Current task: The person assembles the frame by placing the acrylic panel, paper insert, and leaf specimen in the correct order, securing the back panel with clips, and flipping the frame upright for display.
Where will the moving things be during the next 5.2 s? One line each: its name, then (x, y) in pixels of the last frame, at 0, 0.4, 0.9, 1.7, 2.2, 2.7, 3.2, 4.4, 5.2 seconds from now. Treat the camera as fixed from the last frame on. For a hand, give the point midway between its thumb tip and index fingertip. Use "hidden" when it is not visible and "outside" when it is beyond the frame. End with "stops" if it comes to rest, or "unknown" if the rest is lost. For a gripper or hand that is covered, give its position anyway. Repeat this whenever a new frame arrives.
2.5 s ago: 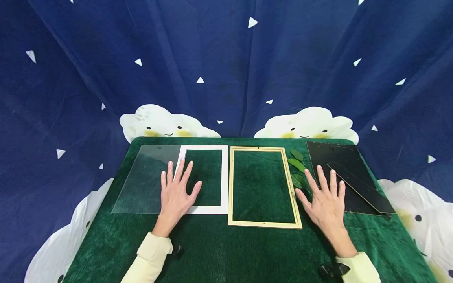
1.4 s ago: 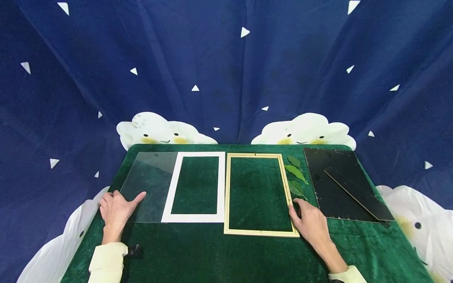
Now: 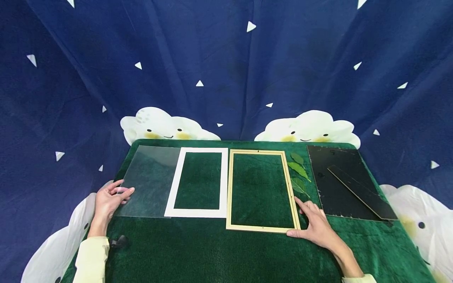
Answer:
clear acrylic panel: (148, 180) (151, 180) (153, 183) (157, 183) (156, 183) (157, 184) (157, 184) (157, 181) (160, 181)
left hand: (131, 184) (131, 186) (128, 189) (134, 192) (132, 194) (133, 194) (132, 194) (129, 194) (134, 194)

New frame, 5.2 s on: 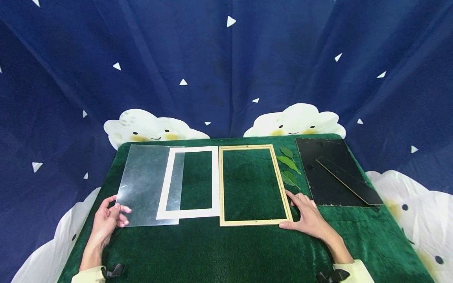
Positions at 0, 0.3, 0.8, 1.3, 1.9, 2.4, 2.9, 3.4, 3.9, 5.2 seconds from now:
clear acrylic panel: (149, 184) (150, 184) (152, 182) (157, 183) (162, 182) (169, 181) (177, 180) (186, 180) (193, 181) (213, 181)
left hand: (122, 200) (123, 200) (126, 199) (131, 199) (136, 199) (141, 197) (149, 197) (157, 197) (165, 196) (186, 195)

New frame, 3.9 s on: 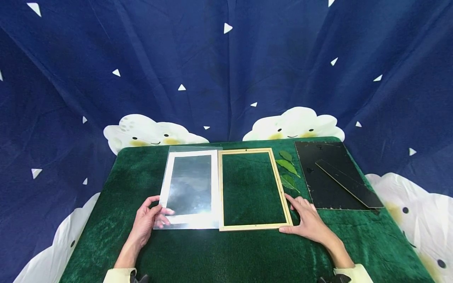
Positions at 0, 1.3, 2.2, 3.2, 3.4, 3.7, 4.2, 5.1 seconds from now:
clear acrylic panel: (192, 186) (212, 185) (234, 186) (245, 186) (248, 185) (249, 185) stops
left hand: (165, 201) (185, 199) (207, 199) (222, 199) (223, 198) (225, 198) (228, 198) (224, 199)

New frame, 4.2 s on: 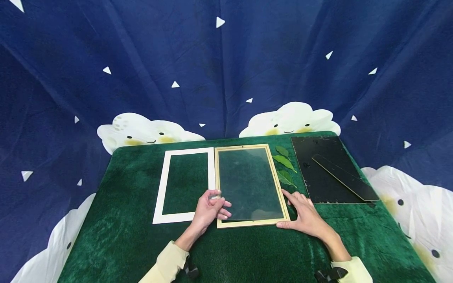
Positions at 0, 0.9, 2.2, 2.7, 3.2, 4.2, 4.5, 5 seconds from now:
left hand: (226, 196) (221, 197) (179, 180) (166, 184) (165, 184) (163, 188) stops

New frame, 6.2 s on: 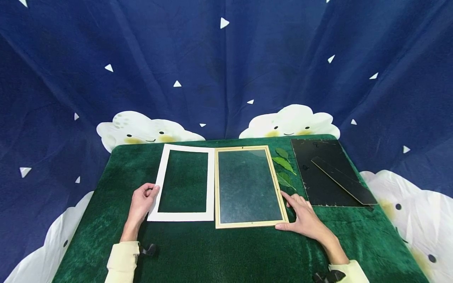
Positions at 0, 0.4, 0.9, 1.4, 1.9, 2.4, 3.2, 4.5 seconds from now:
white paper mat insert: (185, 182) (185, 183) (183, 178) (183, 176) (198, 177) (213, 181) (230, 182) (247, 183)
left hand: (160, 187) (161, 189) (158, 187) (158, 186) (172, 186) (187, 189) (205, 189) (222, 191)

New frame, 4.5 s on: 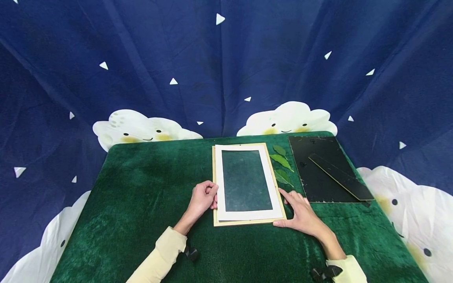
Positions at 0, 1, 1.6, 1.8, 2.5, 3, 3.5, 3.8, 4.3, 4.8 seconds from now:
clear acrylic panel: (246, 182) (246, 182) (237, 182) (235, 182) (230, 177) stops
white paper mat insert: (245, 181) (246, 182) (237, 182) (235, 181) (230, 176) stops
light wooden picture frame: (246, 182) (245, 183) (237, 182) (235, 182) (230, 177) stops
left hand: (220, 189) (217, 191) (209, 194) (207, 194) (209, 200) stops
right hand: (277, 205) (276, 206) (268, 206) (265, 205) (264, 198) (294, 179) (288, 184) stops

